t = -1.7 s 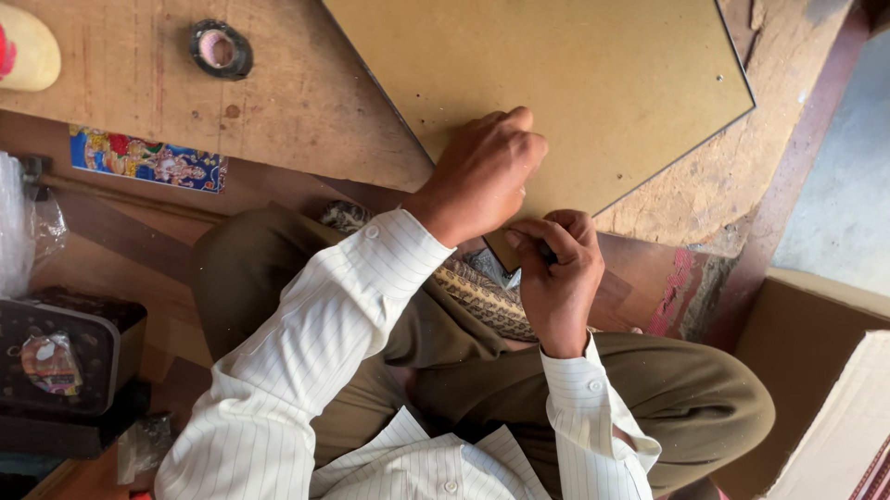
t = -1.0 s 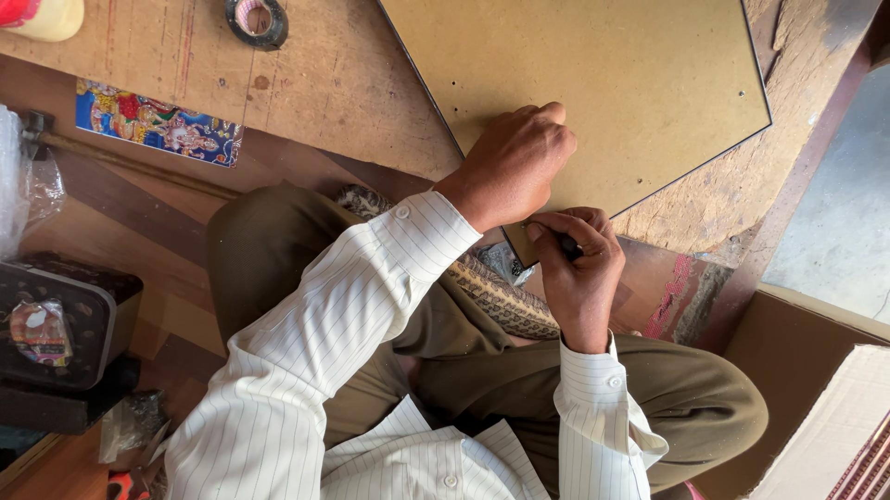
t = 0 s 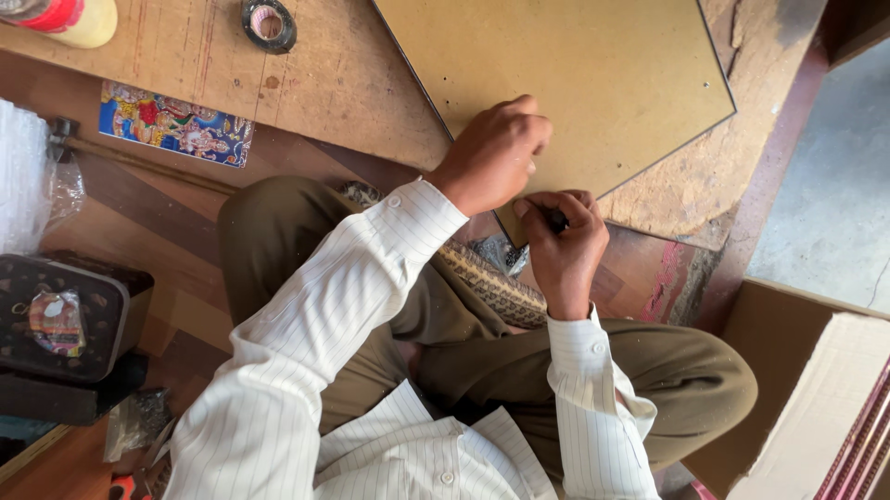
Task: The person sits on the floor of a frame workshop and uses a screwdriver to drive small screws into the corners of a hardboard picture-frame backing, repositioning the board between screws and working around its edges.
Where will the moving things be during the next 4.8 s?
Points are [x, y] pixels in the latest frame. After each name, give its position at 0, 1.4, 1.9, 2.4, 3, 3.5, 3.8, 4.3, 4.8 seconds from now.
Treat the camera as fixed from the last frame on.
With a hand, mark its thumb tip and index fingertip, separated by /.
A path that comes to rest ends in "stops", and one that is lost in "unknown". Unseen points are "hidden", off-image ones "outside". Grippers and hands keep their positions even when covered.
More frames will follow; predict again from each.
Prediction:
hardboard frame backing: [556, 78] [601, 95] stops
black-handled screwdriver: [555, 219] [645, 161] [638, 161] [637, 160] [635, 154] [632, 159] [628, 162] [639, 165] [630, 166]
left hand: [526, 155]/[526, 153] [596, 175]/[599, 163] [588, 174]/[591, 162] [590, 175]/[592, 160] [585, 172]/[595, 160] [584, 171]/[591, 159] [587, 173]/[588, 157] [586, 175]/[587, 162] [580, 168]/[584, 162]
right hand: [522, 207]/[532, 200] [631, 164]/[665, 123] [623, 162]/[652, 126] [623, 161]/[648, 126] [612, 159]/[654, 132] [605, 153]/[650, 152] [619, 152]/[633, 133] [610, 152]/[637, 148] [604, 146]/[631, 148]

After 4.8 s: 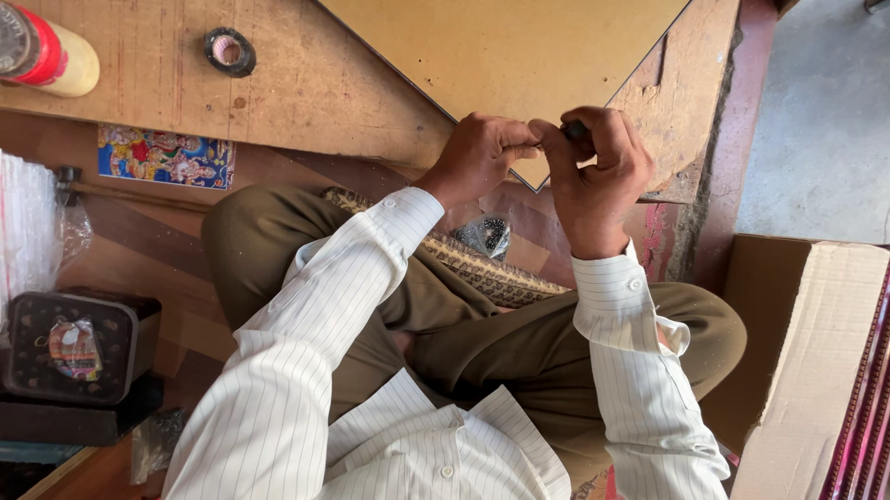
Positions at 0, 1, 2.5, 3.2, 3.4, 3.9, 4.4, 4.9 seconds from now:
right hand: [543, 116]/[568, 114] [569, 120]/[581, 86] [571, 131]/[572, 119] [570, 127]/[583, 87] [568, 129]/[583, 101] [557, 136]/[577, 121] [558, 132]/[557, 106] [549, 129]/[575, 117]

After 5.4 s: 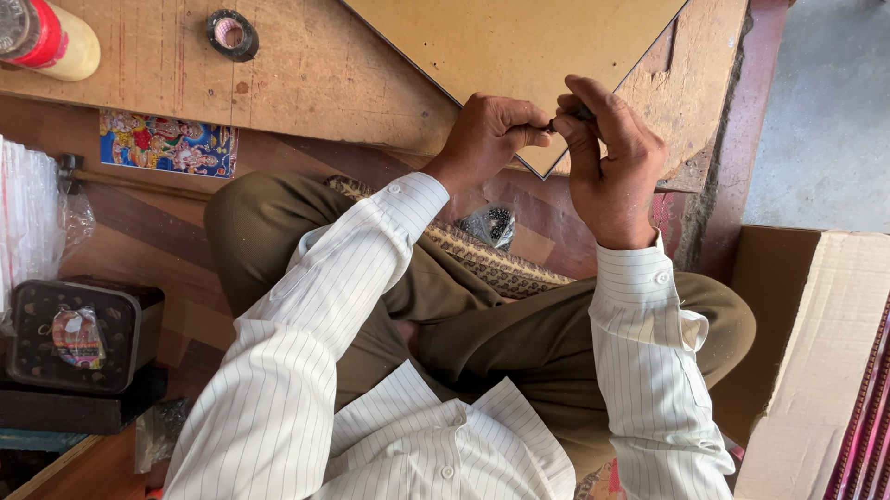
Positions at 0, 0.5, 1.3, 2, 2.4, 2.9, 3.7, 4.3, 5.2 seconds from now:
hardboard frame backing: [519, 50] [519, 50] [519, 50] [519, 50] [519, 50] [522, 41] [516, 58] [516, 27] outside
black-handled screwdriver: [573, 118] [579, 121] [577, 123] [580, 116] [594, 111] [595, 189] [595, 168] [639, 161] [618, 193]
left hand: [546, 136]/[551, 122] [548, 140]/[552, 129] [546, 137]/[550, 127] [547, 135]/[548, 124] [552, 130]/[557, 122] [507, 136]/[524, 132] [495, 199]/[505, 201] [496, 215]/[502, 216] [501, 211]/[502, 214]
right hand: [567, 112]/[574, 80] [565, 117]/[577, 110] [572, 114]/[579, 107] [564, 116]/[574, 109] [573, 103]/[595, 110] [605, 148]/[604, 146] [567, 158]/[583, 152] [616, 139]/[621, 140] [570, 157]/[559, 135]

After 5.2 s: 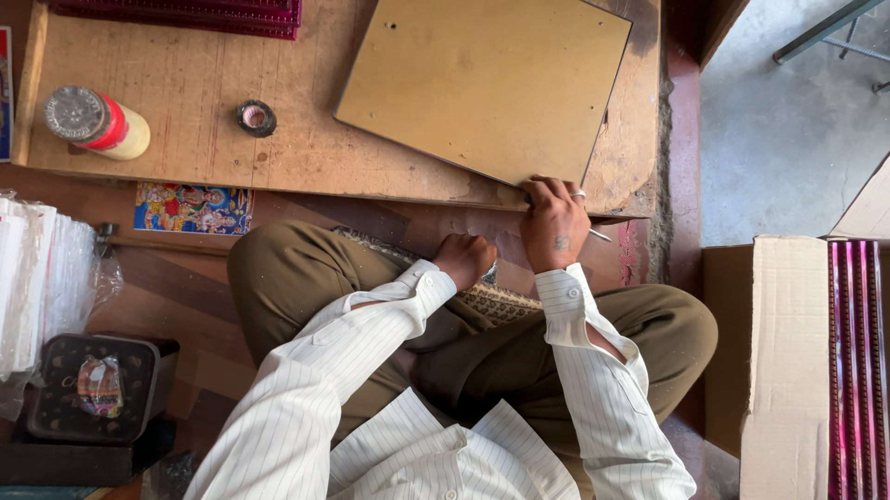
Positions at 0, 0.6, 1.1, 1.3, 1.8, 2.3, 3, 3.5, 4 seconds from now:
black-handled screwdriver: [581, 226] [553, 208] [541, 209] [543, 208] [531, 210] [501, 155] [500, 157] [489, 156] [555, 120]
left hand: [486, 255]/[487, 257] [486, 257]/[486, 258] [477, 257]/[478, 258] [491, 254]/[481, 257] [489, 188]/[497, 200] [450, 143]/[458, 140] [451, 146]/[460, 144] [465, 150]/[464, 145] [461, 137]/[458, 137]
right hand: [537, 201]/[525, 183] [532, 195]/[538, 194] [518, 199]/[525, 197] [519, 198]/[525, 198] [501, 202]/[499, 193] [482, 155]/[483, 147] [479, 157]/[479, 149] [470, 156]/[471, 137] [541, 112]/[554, 71]

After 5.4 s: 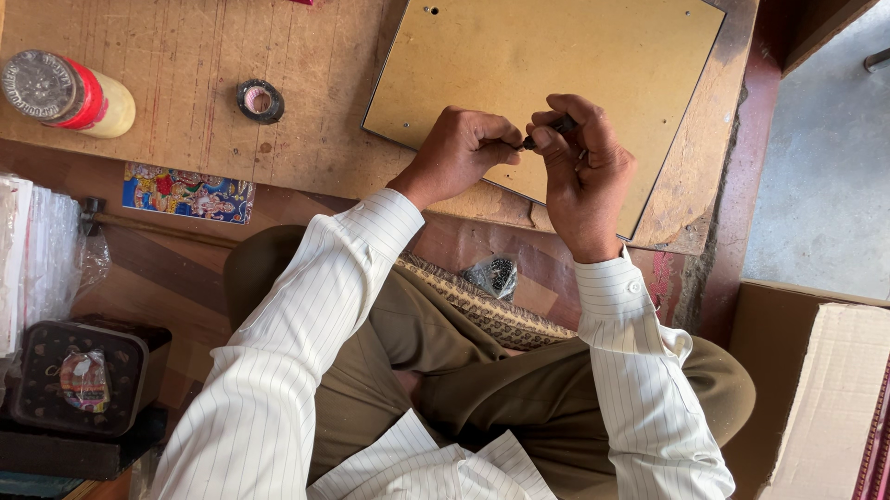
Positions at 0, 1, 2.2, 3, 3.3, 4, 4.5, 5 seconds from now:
black-handled screwdriver: [552, 131] [553, 137] [542, 133] [550, 125] [537, 124] [531, 127] [539, 113] [532, 119]
left hand: [519, 154]/[521, 144] [521, 157]/[522, 144] [509, 149]/[517, 140] [515, 150]/[514, 138] [513, 151]/[509, 141] [517, 146]/[504, 138] [514, 143]/[495, 134] [516, 147]/[503, 138]
right hand: [539, 129]/[552, 102] [548, 138]/[552, 108] [538, 138]/[545, 109] [534, 123]/[561, 123] [541, 123]/[546, 95] [534, 117]/[532, 94] [533, 113]/[547, 96] [526, 122]/[531, 105]

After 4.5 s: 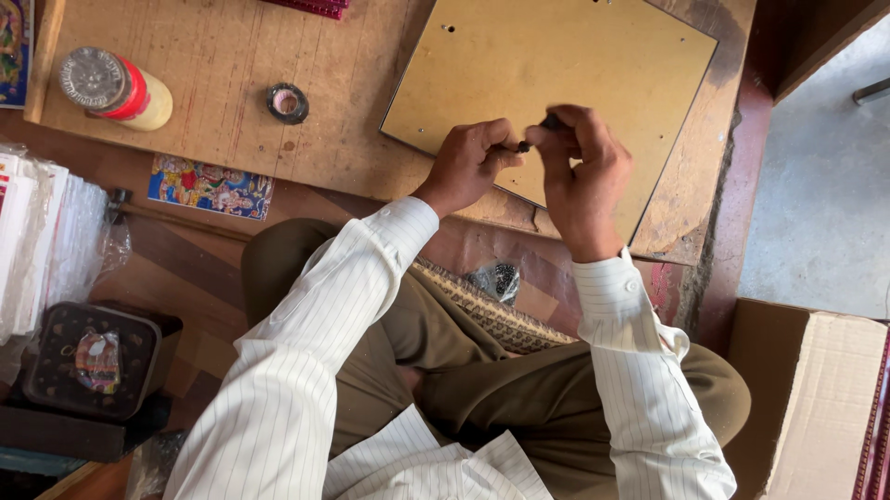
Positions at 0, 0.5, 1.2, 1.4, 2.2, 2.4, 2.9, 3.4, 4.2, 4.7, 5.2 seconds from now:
hardboard frame backing: [551, 100] [551, 100] [551, 100] [551, 100] [551, 100] [551, 100] [551, 100] [551, 100] [539, 112] [536, 108] [529, 89]
black-handled screwdriver: [547, 128] [540, 133] [544, 137] [548, 139] [543, 140] [544, 139] [549, 138] [566, 215] [585, 301] [560, 303] [509, 258]
left hand: [521, 157]/[504, 148] [523, 161]/[511, 152] [526, 161]/[522, 151] [526, 163]/[524, 154] [524, 164]/[518, 154] [525, 161]/[515, 160] [525, 160]/[522, 160] [479, 164]/[481, 170] [477, 111]/[471, 82] [507, 208]/[529, 190] [508, 202]/[512, 195]
right hand: [540, 128]/[554, 112] [534, 135]/[539, 120] [535, 136]/[542, 126] [531, 135]/[551, 135] [531, 140]/[540, 131] [530, 137]/[542, 134] [529, 136]/[547, 136] [684, 166]/[682, 171] [517, 267]/[516, 264] [504, 273]/[507, 272] [505, 262]/[507, 256]

